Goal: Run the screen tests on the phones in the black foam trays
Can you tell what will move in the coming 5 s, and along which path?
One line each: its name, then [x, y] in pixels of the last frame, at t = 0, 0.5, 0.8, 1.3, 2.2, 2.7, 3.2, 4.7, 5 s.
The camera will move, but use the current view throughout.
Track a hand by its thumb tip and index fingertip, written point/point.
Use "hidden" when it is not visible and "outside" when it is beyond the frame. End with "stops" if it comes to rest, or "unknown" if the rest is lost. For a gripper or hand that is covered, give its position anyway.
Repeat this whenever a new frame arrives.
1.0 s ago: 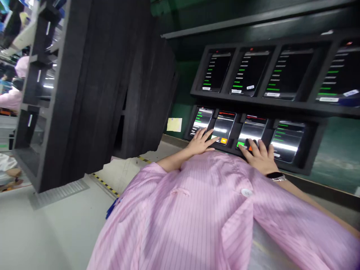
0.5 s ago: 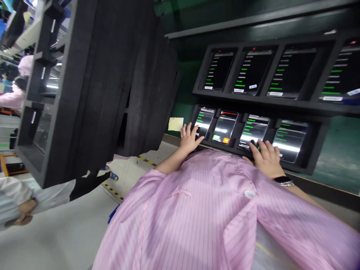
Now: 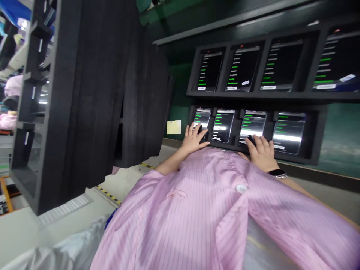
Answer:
black foam tray holding four phones: [240, 129] [240, 129] [240, 129] [240, 129] [240, 129] [246, 124] [242, 128] [249, 126] [246, 127]
left hand: [208, 142]/[206, 129] [215, 143]/[216, 129] [212, 144]/[212, 131] [209, 145]/[207, 132] [198, 140]/[189, 129] [184, 125]/[184, 122] [192, 128]/[192, 128] [193, 139]/[192, 136] [193, 138]/[192, 136]
right hand: [241, 152]/[245, 139] [238, 151]/[242, 136] [240, 152]/[242, 137] [258, 157]/[271, 141] [291, 155]/[317, 146] outside/[357, 145] unknown

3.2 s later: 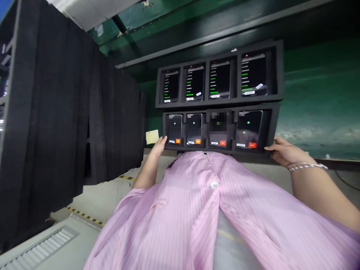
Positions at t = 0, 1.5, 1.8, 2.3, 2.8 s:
left hand: [167, 135]/[168, 135] [169, 145]/[169, 142] [170, 144]/[169, 142] [167, 145]/[168, 143] [169, 139]/[167, 134]

